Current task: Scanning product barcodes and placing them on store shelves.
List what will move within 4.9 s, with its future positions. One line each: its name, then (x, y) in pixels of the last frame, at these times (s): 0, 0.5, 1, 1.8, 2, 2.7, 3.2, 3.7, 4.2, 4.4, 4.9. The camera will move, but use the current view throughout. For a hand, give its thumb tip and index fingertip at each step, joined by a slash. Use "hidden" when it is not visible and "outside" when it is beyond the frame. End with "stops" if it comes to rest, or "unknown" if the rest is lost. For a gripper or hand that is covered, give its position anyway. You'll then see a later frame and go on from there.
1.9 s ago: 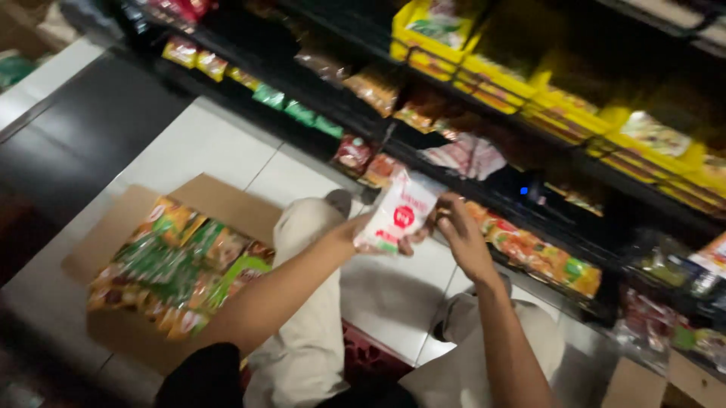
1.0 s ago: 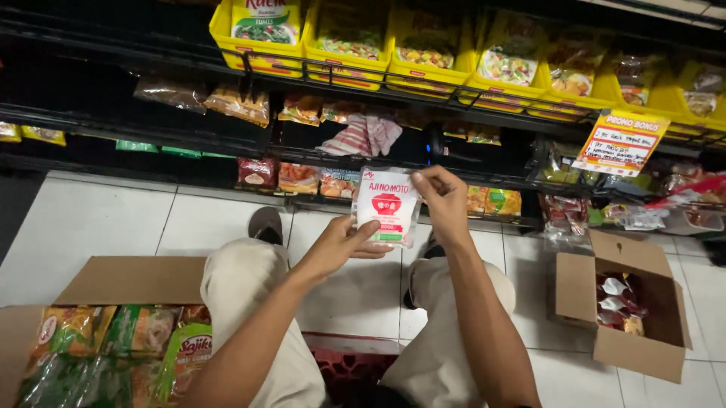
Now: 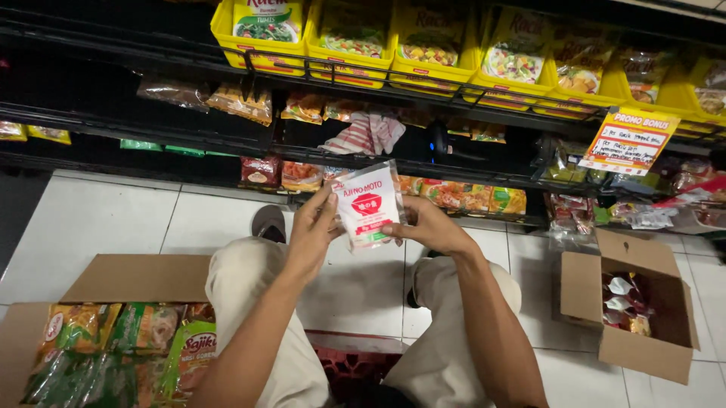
white and red Ajinomoto packet: (368, 205) (381, 190) (353, 190) (328, 177) (322, 174) (310, 167) (309, 167) (312, 167) (324, 178) (345, 193) (373, 190)
black handheld barcode scanner: (440, 143) (440, 143) (440, 143) (444, 142) (446, 139) (400, 220) (403, 222) (403, 224) (426, 148) (420, 146) (434, 144)
left hand: (335, 197)/(345, 180) (361, 229)/(352, 238) (366, 221)/(359, 193) (331, 212)/(328, 187) (329, 209)/(325, 186) (317, 201)/(314, 180) (319, 202)/(316, 180) (322, 203)/(318, 183) (331, 212)/(329, 193) (349, 224)/(348, 211) (363, 222)/(368, 213)
right hand: (384, 231)/(380, 222) (394, 217)/(390, 201) (366, 216)/(375, 197) (450, 161)/(453, 129) (451, 157)/(459, 129) (396, 244)/(396, 243) (398, 246)/(398, 245) (399, 246)/(400, 246) (428, 159)/(440, 144) (434, 149)/(437, 142) (420, 176)/(422, 158)

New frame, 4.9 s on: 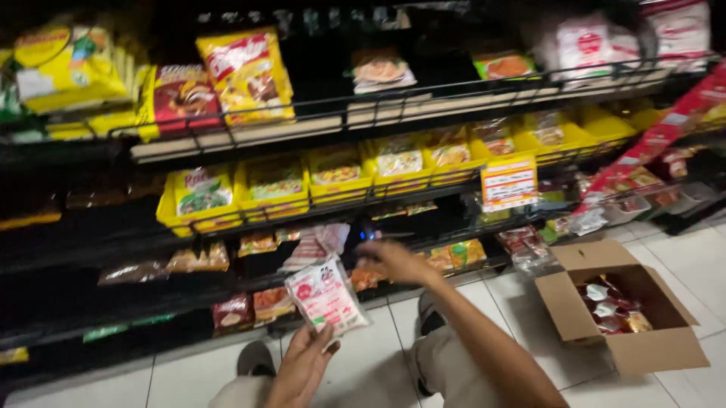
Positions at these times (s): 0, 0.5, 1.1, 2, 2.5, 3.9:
white and red Ajinomoto packet: (327, 296) (380, 288) (409, 238) (591, 11) (588, 37) (588, 45)
left hand: (327, 329)/(330, 318) (369, 314)/(380, 295) (411, 266)/(406, 246) (580, 37)/(567, 15) (575, 71)/(548, 53) (564, 77)/(554, 78)
right hand: (363, 268)/(359, 251) (394, 296)/(386, 269) (457, 236)/(430, 239) (393, 259)/(391, 258) (385, 265)/(384, 262) (394, 278)/(388, 271)

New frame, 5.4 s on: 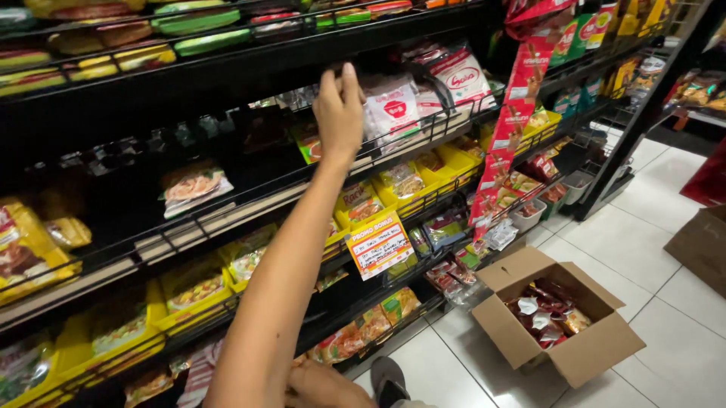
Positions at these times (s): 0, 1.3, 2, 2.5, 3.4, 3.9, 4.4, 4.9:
black handheld barcode scanner: (283, 339) (283, 339) (283, 339) (283, 339) (283, 339) (283, 339) (283, 339) (300, 330)
green Sajiku seasoning packet: hidden hidden outside outside outside outside outside (230, 404)
left hand: (352, 72)/(355, 93) outside outside outside outside outside outside outside

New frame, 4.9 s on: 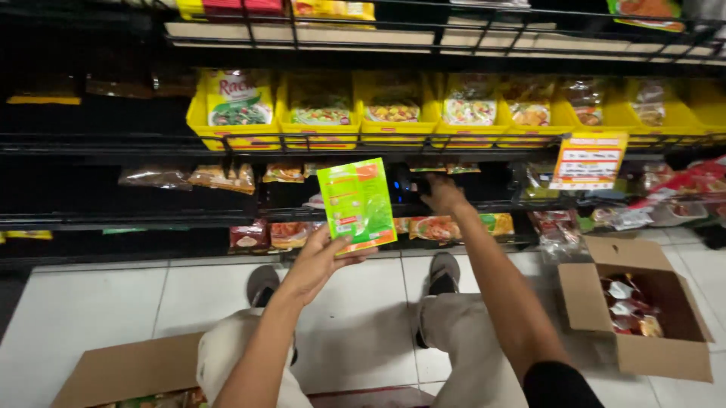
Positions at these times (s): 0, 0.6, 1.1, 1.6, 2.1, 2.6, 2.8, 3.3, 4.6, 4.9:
black handheld barcode scanner: (406, 185) (414, 191) (382, 260) (373, 265) (372, 265) (373, 265) (373, 265) (422, 231) (413, 183) (413, 183)
green Sajiku seasoning packet: (356, 205) (339, 189) (344, 193) (348, 194) (346, 195) (347, 196) (347, 195) (346, 196) (375, 205) (388, 222)
left hand: (348, 234)/(358, 221) (335, 229)/(340, 209) (341, 235)/(344, 213) (342, 238)/(347, 212) (342, 237)/(347, 215) (343, 237)/(348, 214) (343, 236)/(348, 214) (339, 235)/(344, 216) (364, 237)/(369, 218) (378, 247)/(371, 224)
right hand: (420, 196)/(426, 175) (421, 215)/(432, 187) (371, 286)/(378, 287) (365, 291)/(373, 284) (366, 290)/(373, 287) (366, 291)/(374, 290) (367, 291)/(375, 287) (409, 253)/(418, 243) (416, 236)/(409, 227) (401, 253)/(412, 247)

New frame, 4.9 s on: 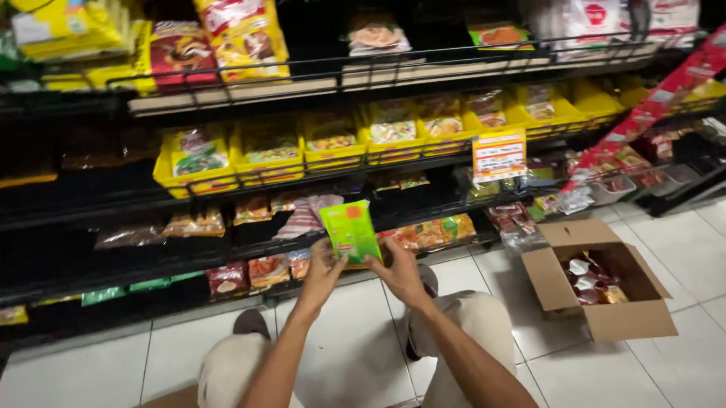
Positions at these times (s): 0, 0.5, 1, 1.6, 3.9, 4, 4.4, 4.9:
green Sajiku seasoning packet: (351, 233) (338, 227) (493, 66) outside (508, 27) (508, 27) (508, 27) hidden
left hand: (345, 257)/(336, 239) (337, 239)/(336, 234) (482, 69)/(480, 45) (501, 2)/outside (520, 7)/outside outside (429, 134)/(438, 114) outside
right hand: (366, 258)/(375, 251) (360, 274)/(365, 257) (381, 230)/(383, 241) (358, 239)/(366, 239) unknown

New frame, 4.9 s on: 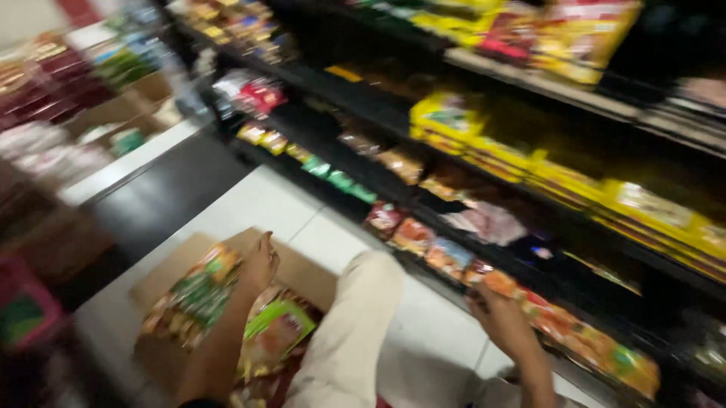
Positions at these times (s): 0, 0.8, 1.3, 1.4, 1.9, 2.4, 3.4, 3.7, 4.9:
black handheld barcode scanner: (538, 250) (538, 250) (538, 250) (538, 250) (538, 250) (538, 250) (538, 250) (538, 250) (513, 306)
green Sajiku seasoning packet: (276, 329) (276, 329) (276, 329) (276, 329) (276, 329) (276, 311) (502, 233) (480, 239) (477, 214)
left hand: (278, 253)/(271, 232) (243, 310)/(208, 306) (242, 304)/(218, 301) (242, 306)/(217, 302) (273, 328)/(262, 319) (273, 320)/(257, 321) (471, 253)/(467, 244) (477, 270)/(481, 261) (428, 203)/(472, 227)
right hand: (469, 301)/(473, 295) (459, 315)/(460, 304) (459, 322)/(462, 312) (459, 321)/(462, 312) (458, 322)/(462, 312) (454, 318)/(456, 308) (498, 273)/(497, 271) (484, 283)/(492, 278) (494, 318)/(517, 308)

